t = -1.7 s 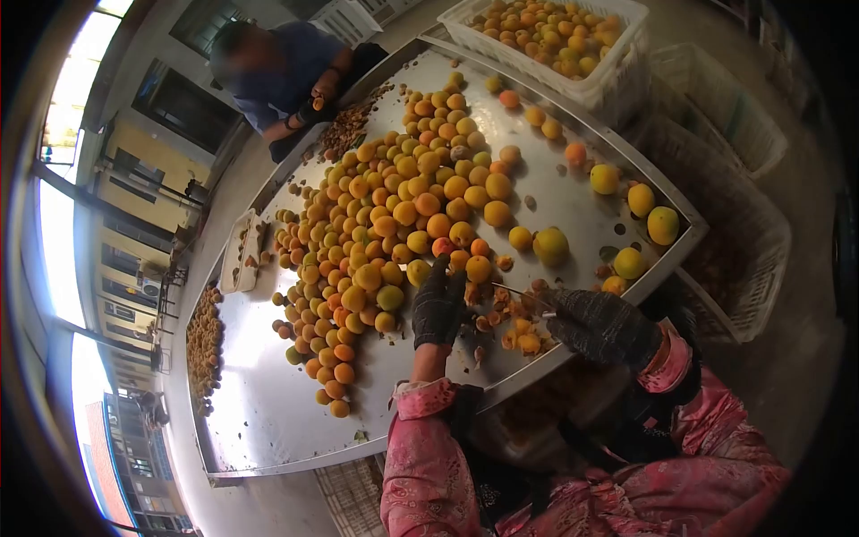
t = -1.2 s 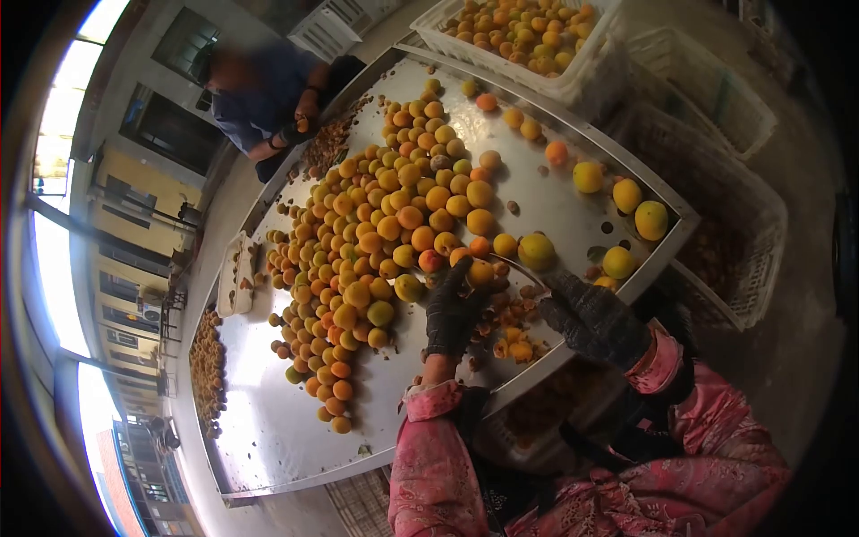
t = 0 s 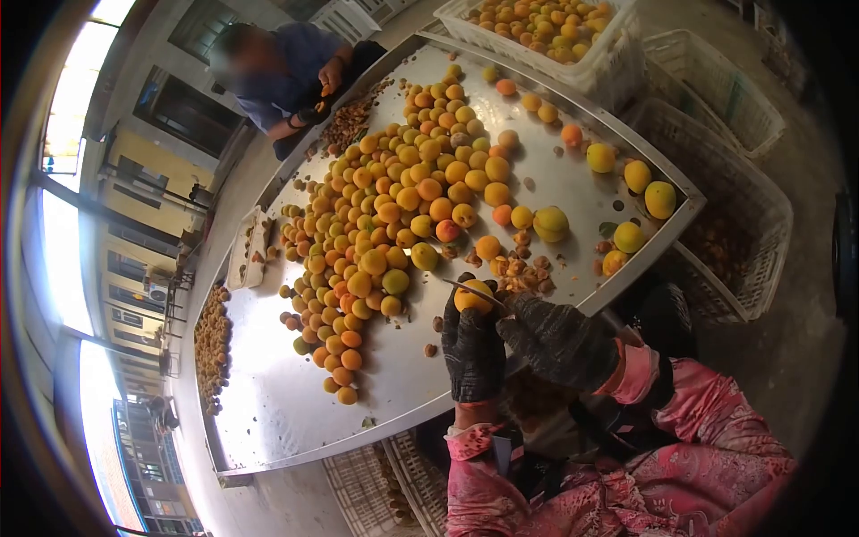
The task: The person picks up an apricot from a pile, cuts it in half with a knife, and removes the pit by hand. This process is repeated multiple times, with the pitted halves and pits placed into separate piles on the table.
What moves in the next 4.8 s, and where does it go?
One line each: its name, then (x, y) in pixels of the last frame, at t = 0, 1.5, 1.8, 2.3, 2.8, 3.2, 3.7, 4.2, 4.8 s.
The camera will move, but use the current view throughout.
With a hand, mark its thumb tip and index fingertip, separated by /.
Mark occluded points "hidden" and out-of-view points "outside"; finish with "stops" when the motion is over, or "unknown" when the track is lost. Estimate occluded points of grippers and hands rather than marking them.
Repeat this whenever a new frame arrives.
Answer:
curved knife with red handle: (486, 298) (480, 304) (488, 301) (481, 297) (486, 304) (471, 307) (483, 296) (484, 307) (486, 316)
large yellow-orange apricot: (472, 297) (468, 308) (475, 302) (467, 296) (469, 301) (470, 306) (485, 329) (494, 332) (485, 324)
left hand: (479, 308)/(473, 285) (463, 318)/(462, 294) (467, 313)/(471, 293) (447, 306)/(485, 296) (461, 306)/(482, 302) (471, 315)/(472, 304) (486, 330)/(480, 311) (461, 320)/(482, 310) (467, 318)/(482, 314)
right hand: (520, 342)/(501, 321) (522, 337)/(498, 321) (507, 339)/(487, 315) (502, 347)/(488, 318) (502, 340)/(490, 315) (491, 339)/(479, 319) (492, 348)/(478, 305) (493, 353)/(483, 308) (499, 343)/(487, 321)

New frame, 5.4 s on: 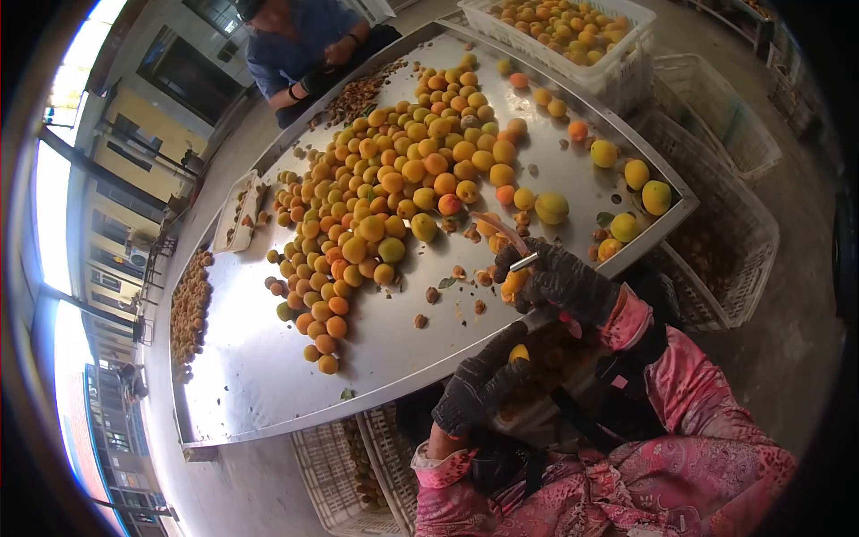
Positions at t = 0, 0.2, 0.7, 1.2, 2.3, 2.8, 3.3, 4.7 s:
curved knife with red handle: (519, 247) (515, 253) (509, 251) (551, 166) (459, 249) (448, 258) (512, 210) (467, 259)
large yellow-orange apricot: (514, 283) (501, 280) (487, 286) (473, 286) hidden hidden (494, 310) hidden
orange apricot: (489, 224) (489, 224) (489, 224) (489, 224) (489, 224) (489, 224) (489, 224) (433, 285)
left hand: (522, 360)/(518, 332) (500, 340)/(485, 311) (489, 287)/(481, 269) (446, 273)/(479, 271) (498, 285)/(489, 270) (448, 265)/(466, 257) (492, 303)/(492, 293) (450, 291)/(443, 280)
right hand: (517, 284)/(504, 268) (507, 294)/(496, 265) (508, 280)/(497, 274) (514, 180)/(498, 173) (440, 276)/(424, 252) (457, 276)/(446, 254) (502, 239)/(500, 214) (467, 282)/(472, 250)

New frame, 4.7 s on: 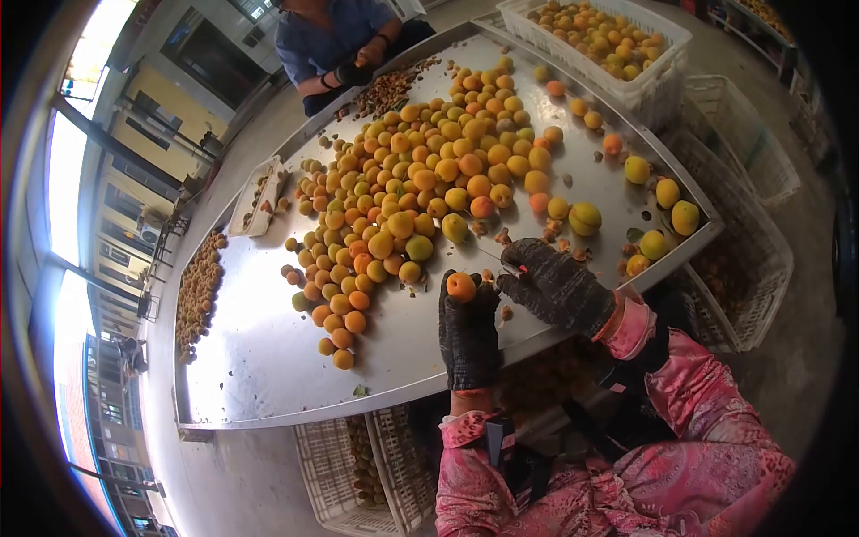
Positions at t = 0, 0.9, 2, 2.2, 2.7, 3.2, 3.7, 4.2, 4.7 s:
curved knife with red handle: (506, 264) (480, 289) (501, 284) (497, 283) (482, 280) (502, 270) (491, 261) (535, 247) (539, 261)
orange apricot: (460, 287) (465, 289) (482, 282) (485, 283) (495, 290) (506, 297) (498, 295) (515, 291) (511, 295)
left hand: (483, 296)/(477, 283) (466, 296)/(469, 282) (482, 291)/(481, 273) (488, 293)/(481, 277) (477, 289)/(483, 281) (510, 314)/(499, 283) (468, 284)/(489, 277) (487, 312)/(503, 293) (533, 347)/(524, 321)
right hand: (504, 288)/(511, 256) (507, 323)/(483, 304) (512, 310)/(508, 291) (507, 307)/(506, 289) (498, 309)/(493, 308) (510, 316)/(497, 276) (493, 313)/(490, 274) (535, 285)/(512, 269) (527, 298)/(512, 276)

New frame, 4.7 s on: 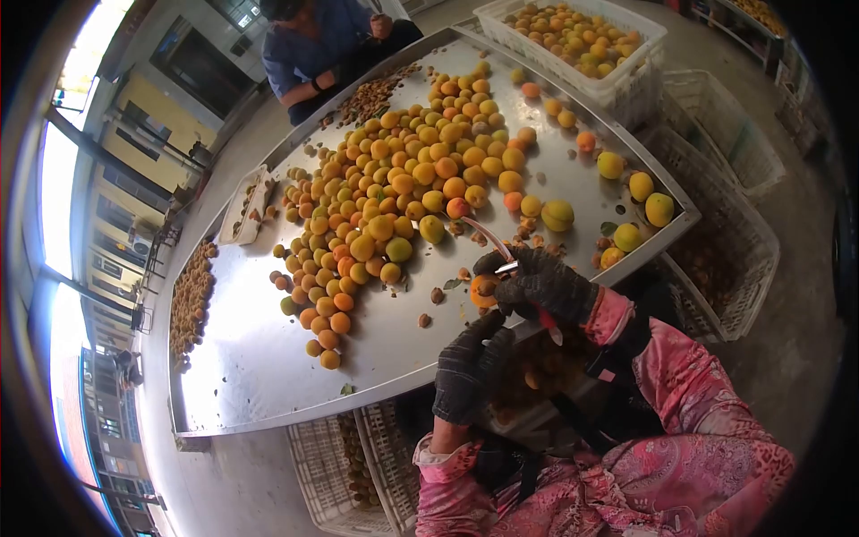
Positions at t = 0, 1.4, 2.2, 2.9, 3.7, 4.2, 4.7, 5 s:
curved knife with red handle: (506, 255) (551, 178) (505, 197) hidden hidden (467, 235) (453, 266) (445, 280)
orange apricot: (485, 290) (492, 280) (472, 276) (525, 350) hidden hidden hidden hidden
small yellow apricot: (530, 205) (530, 205) (530, 205) (530, 205) (487, 245) (457, 272) (437, 280) (439, 280)
left hand: (504, 339)/(496, 314) (483, 277)/(491, 265) (469, 271)/(469, 262) (526, 355)/(535, 321) (496, 308)/(494, 286) (454, 279)/(447, 261) (423, 287)/(437, 269) (433, 286)/(449, 272)
right hand: (495, 291)/(481, 271) (516, 191)/(513, 168) (481, 221)/(474, 197) (547, 202)/(548, 182) (520, 207)/(522, 191) (468, 269)/(467, 264) (475, 297)/(464, 282) (461, 309)/(454, 289)

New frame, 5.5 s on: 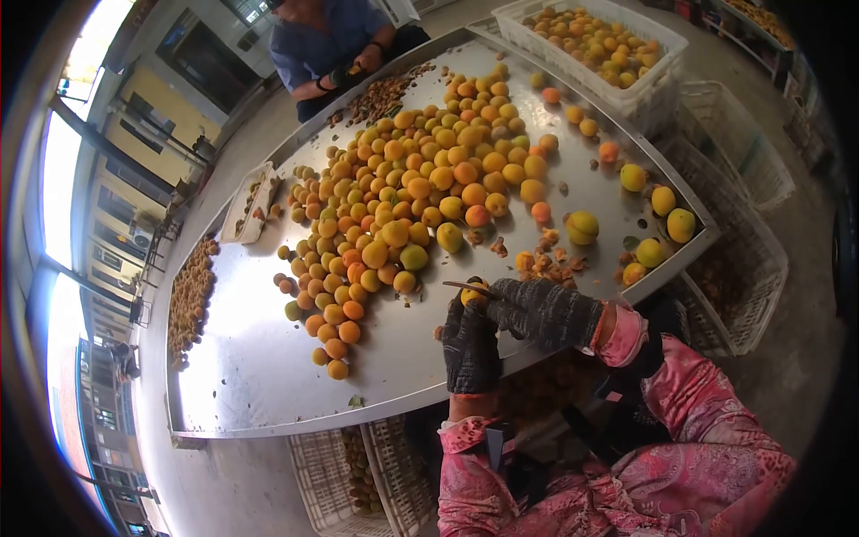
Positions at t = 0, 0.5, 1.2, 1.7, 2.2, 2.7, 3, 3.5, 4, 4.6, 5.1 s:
curved knife with red handle: (482, 290) (492, 298) (478, 294) (483, 295) (475, 296) (487, 293) (491, 295) (468, 283) (464, 283) (513, 261) (494, 273)
small yellow apricot: (474, 294) (484, 300) (465, 288) (471, 292) (470, 300) (479, 287) (479, 290) (477, 289) (472, 295) (466, 302) (503, 312)
left hand: (487, 305)/(479, 289) (488, 307)/(488, 294) (456, 293)/(487, 278) (454, 298)/(472, 288) (477, 298)/(482, 294) (465, 292)/(487, 291) (462, 295)/(478, 285) (476, 289)/(490, 291) (473, 287)/(492, 294) (449, 298)/(477, 304) (483, 298)/(496, 291)
right hand: (498, 322)/(482, 307) (512, 328)/(496, 311) (502, 323)/(487, 301) (495, 324)/(493, 297) (502, 329)/(485, 317) (500, 326)/(498, 301) (504, 321)/(496, 301) (501, 318)/(502, 295) (502, 318)/(496, 302) (504, 308)/(492, 289) (510, 335)/(494, 298)

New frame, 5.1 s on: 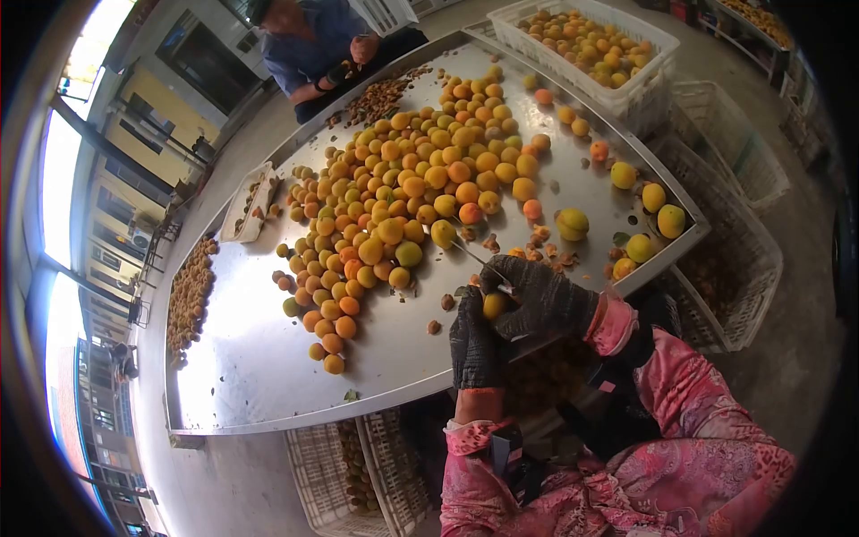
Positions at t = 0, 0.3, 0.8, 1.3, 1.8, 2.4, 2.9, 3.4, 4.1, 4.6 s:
curved knife with red handle: (483, 264) (527, 266) (519, 274) (555, 232) (597, 180) (571, 205) (547, 192) (503, 278) (532, 227) (571, 188)
left hand: (473, 290)/(487, 284) (449, 291)/(480, 285) (522, 361)/(508, 332) (487, 301)/(477, 280) (512, 291)/(503, 268) (480, 278)/(507, 277) (522, 293)/(513, 281) (522, 292)/(503, 273) (514, 285)/(501, 278) (472, 274)/(499, 272)
right hand: (499, 325)/(483, 289) (504, 323)/(502, 287) (516, 325)/(504, 301) (532, 260)/(518, 242) (558, 196)/(546, 179) (535, 211)/(529, 193) (523, 207)/(518, 191) (479, 278)/(468, 263) (497, 241)/(489, 227) (533, 207)/(525, 191)

